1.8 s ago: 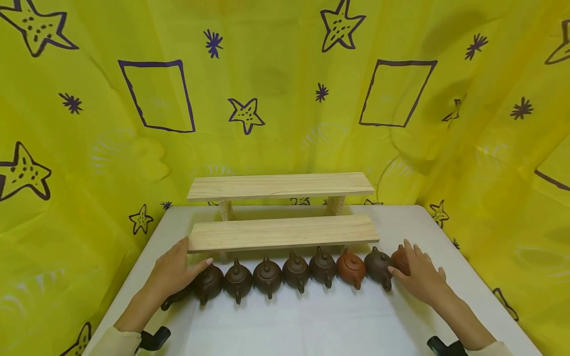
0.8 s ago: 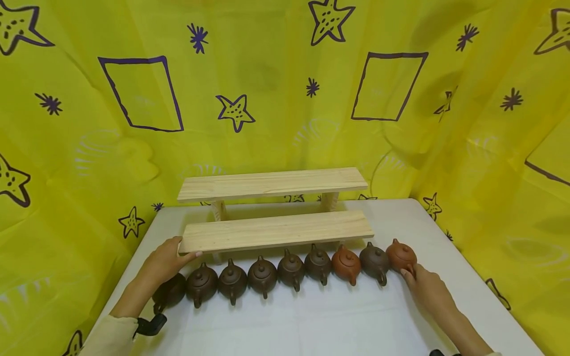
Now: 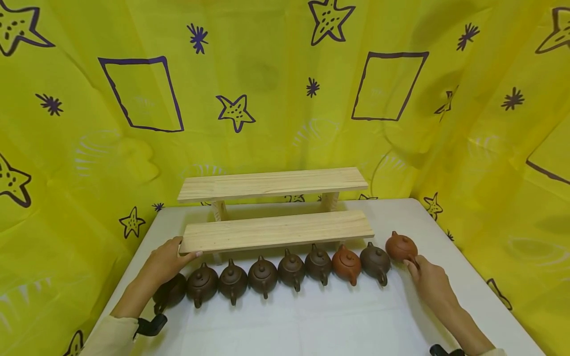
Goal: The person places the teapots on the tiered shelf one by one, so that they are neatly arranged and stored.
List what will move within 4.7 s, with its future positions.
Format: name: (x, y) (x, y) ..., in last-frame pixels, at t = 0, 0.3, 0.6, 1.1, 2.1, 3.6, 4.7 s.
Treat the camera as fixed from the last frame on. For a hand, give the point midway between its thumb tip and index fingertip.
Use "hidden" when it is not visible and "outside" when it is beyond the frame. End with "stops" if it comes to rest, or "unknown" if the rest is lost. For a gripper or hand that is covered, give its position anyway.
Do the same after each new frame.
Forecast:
reddish-brown clay teapot: (401, 248) (399, 227) (391, 197) (362, 170) (348, 170) stops
right hand: (417, 268) (414, 247) (406, 216) (375, 184) (363, 187) (384, 285) (396, 276)

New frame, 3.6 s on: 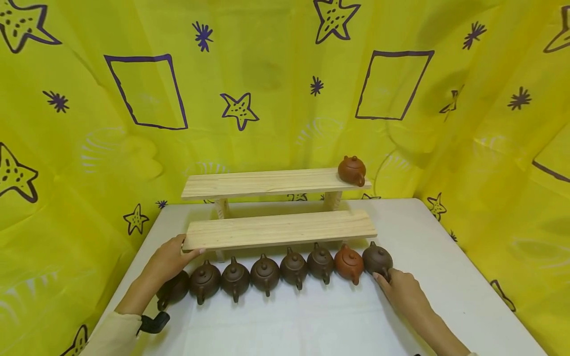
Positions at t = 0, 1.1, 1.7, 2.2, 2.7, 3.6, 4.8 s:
dark brown clay teapot: (377, 260) (385, 254) (380, 230) (343, 194) (323, 175) stops
right hand: (387, 284) (398, 276) (394, 254) (357, 215) (335, 191) (334, 184) (362, 265)

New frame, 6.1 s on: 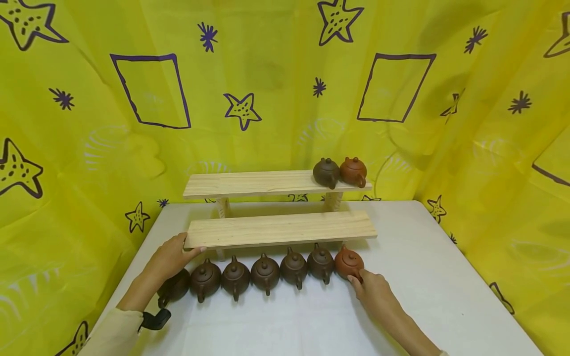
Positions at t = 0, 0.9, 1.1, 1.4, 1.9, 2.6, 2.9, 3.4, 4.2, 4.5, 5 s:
reddish-brown clay teapot: (349, 263) (348, 250) (342, 237) (325, 209) (303, 181) (300, 174) stops
right hand: (358, 285) (359, 272) (353, 259) (337, 230) (312, 197) (305, 188) (305, 188) (309, 194) (327, 262) (331, 282) (329, 284)

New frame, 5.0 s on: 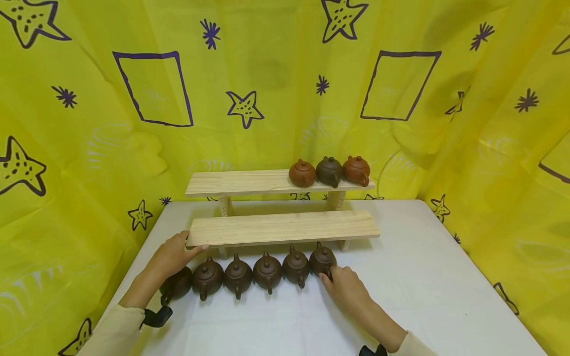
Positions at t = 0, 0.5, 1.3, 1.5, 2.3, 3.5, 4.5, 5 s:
dark brown clay teapot: (322, 261) (324, 261) (325, 262) (322, 255) (288, 197) (275, 172) stops
right hand: (331, 283) (333, 285) (336, 285) (334, 277) (298, 217) (279, 186) (293, 205) (305, 250)

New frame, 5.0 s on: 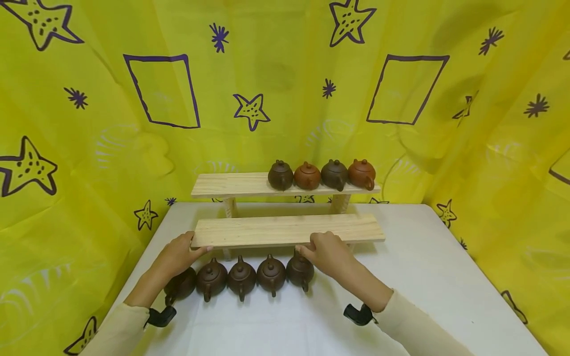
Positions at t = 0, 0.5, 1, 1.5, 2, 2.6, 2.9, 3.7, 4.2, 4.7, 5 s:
dark brown clay teapot: (299, 270) (299, 270) (300, 268) (300, 269) (288, 245) (261, 193) (255, 182) (253, 176) stops
right hand: (310, 254) (308, 286) (308, 291) (310, 290) (300, 266) (270, 211) (262, 198) (256, 186) (258, 194) (270, 268) (277, 294)

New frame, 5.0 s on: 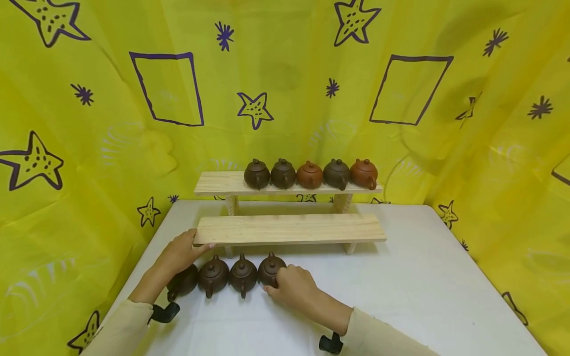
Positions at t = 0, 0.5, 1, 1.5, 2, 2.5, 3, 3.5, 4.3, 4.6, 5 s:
dark brown clay teapot: (272, 271) (274, 271) (288, 271) (335, 239) (369, 223) stops
right hand: (278, 292) (285, 292) (300, 292) (347, 263) (377, 242) (377, 240) (378, 253) (322, 287) (255, 299) (261, 294) (259, 290)

